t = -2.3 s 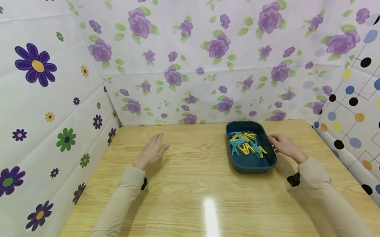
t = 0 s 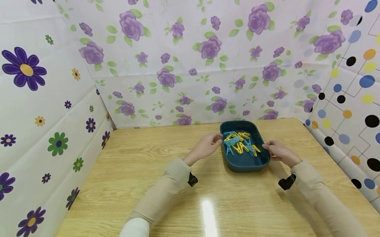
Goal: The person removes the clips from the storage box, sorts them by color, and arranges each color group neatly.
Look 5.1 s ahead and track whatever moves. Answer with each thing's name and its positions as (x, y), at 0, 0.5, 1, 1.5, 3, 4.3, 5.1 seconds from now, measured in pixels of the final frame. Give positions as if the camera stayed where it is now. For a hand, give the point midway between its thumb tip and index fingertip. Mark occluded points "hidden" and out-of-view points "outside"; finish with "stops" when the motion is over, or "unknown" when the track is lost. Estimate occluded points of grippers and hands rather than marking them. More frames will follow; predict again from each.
yellow clothes clip: (237, 149) (237, 149) (237, 149) (237, 149) (240, 143) (172, 137) (147, 145)
left hand: (220, 138) (233, 138) (236, 143) (239, 142) (232, 145) (171, 142) (148, 149)

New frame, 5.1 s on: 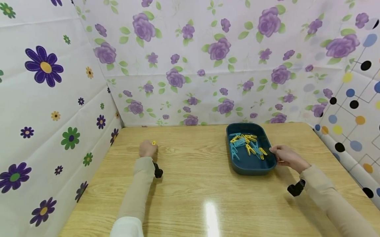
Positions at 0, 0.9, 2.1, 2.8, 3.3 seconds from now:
left hand: (155, 147) (154, 144) (189, 135) (218, 134) (237, 136)

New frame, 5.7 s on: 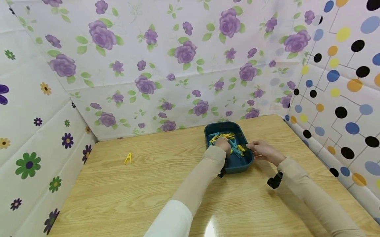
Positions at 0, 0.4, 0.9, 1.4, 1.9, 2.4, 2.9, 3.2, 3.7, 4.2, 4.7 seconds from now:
yellow clothes clip: hidden (230, 148) (229, 144) (225, 140) (217, 136) (207, 135) (195, 137) (190, 139) (179, 143) (163, 145) (147, 152)
left hand: (222, 151) (222, 151) (223, 148) (220, 147) (211, 141) (202, 139) (193, 141) (187, 142) (177, 146) (162, 148) (147, 154)

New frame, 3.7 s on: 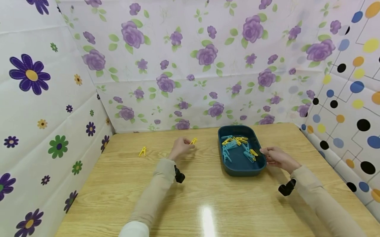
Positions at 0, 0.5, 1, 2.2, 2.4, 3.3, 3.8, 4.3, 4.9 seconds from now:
yellow clothes clip: (194, 142) (177, 143) (162, 147) (149, 149) stops
left hand: (191, 144) (176, 145) (161, 149) (149, 151) (149, 151) (145, 154) (146, 156) (150, 153) (169, 146)

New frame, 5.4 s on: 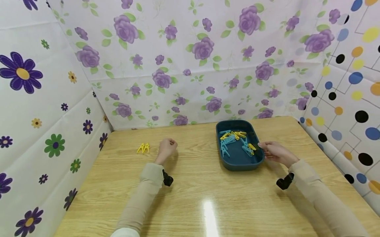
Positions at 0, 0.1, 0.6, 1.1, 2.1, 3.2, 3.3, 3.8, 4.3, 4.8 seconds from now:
left hand: (175, 144) (176, 143) (184, 141) (194, 139) (230, 140) (244, 137) (245, 137) (249, 145) unknown

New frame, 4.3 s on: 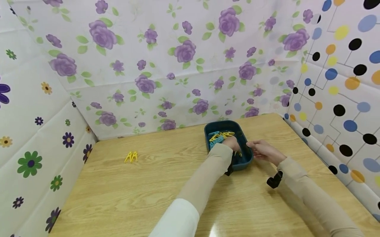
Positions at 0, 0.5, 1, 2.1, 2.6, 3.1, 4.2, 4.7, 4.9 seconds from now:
yellow clothes clip: hidden hidden hidden (232, 144) (229, 145) (226, 144) (223, 139) (217, 139) (215, 135)

